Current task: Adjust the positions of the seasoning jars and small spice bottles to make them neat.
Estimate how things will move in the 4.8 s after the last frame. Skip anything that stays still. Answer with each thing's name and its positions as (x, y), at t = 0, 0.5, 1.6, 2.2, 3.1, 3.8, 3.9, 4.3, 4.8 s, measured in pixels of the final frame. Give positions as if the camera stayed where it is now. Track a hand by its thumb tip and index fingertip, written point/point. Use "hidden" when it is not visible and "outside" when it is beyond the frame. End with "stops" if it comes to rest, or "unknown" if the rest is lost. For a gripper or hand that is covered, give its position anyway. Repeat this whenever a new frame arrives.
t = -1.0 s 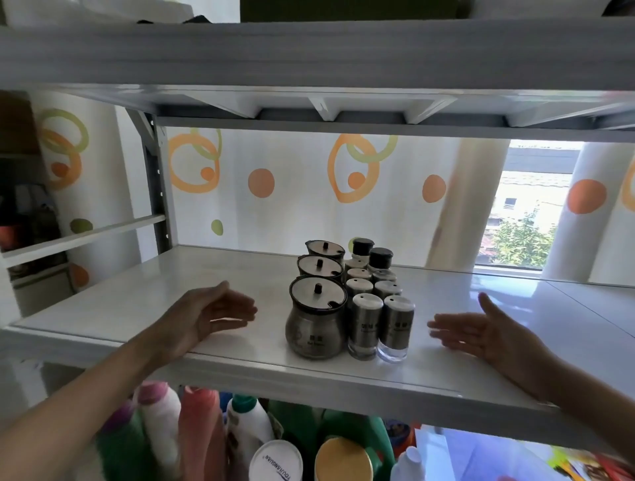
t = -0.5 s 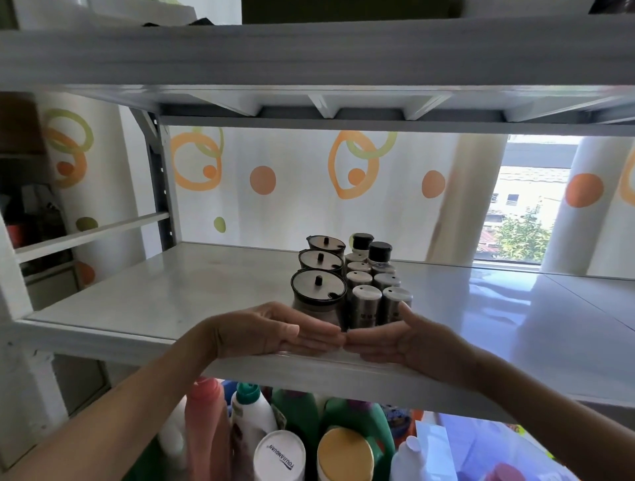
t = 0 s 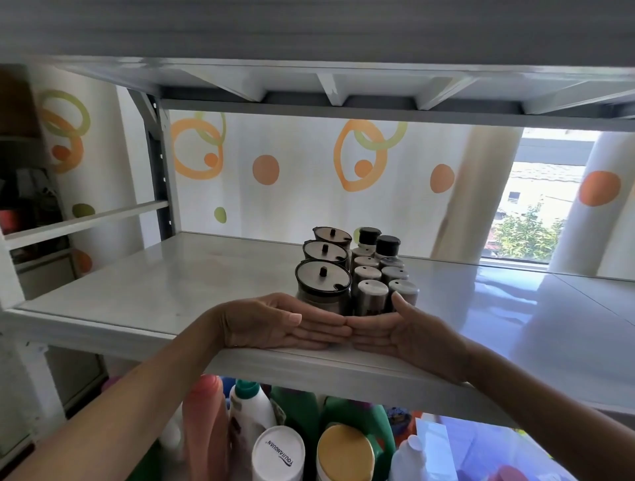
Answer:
small steel spice shaker with white lid: (402, 300) (398, 294) (394, 303) (388, 303) (391, 303) (393, 303) (393, 303) (395, 296) (396, 291)
left hand: (315, 324)/(345, 322) (318, 317)/(344, 315) (286, 243)/(321, 256) (292, 241)/(297, 238) (372, 303)/(375, 265) (263, 247)/(289, 247) (295, 254)/(312, 276) (341, 277)/(373, 319) (334, 270)/(372, 311)
right hand: (387, 292)/(339, 322) (384, 283)/(336, 314) (419, 251)/(375, 258) (415, 253)/(380, 263) (388, 301)/(394, 268) (450, 261)/(419, 261) (472, 264)/(422, 276) (410, 279)/(355, 311) (409, 273)/(352, 306)

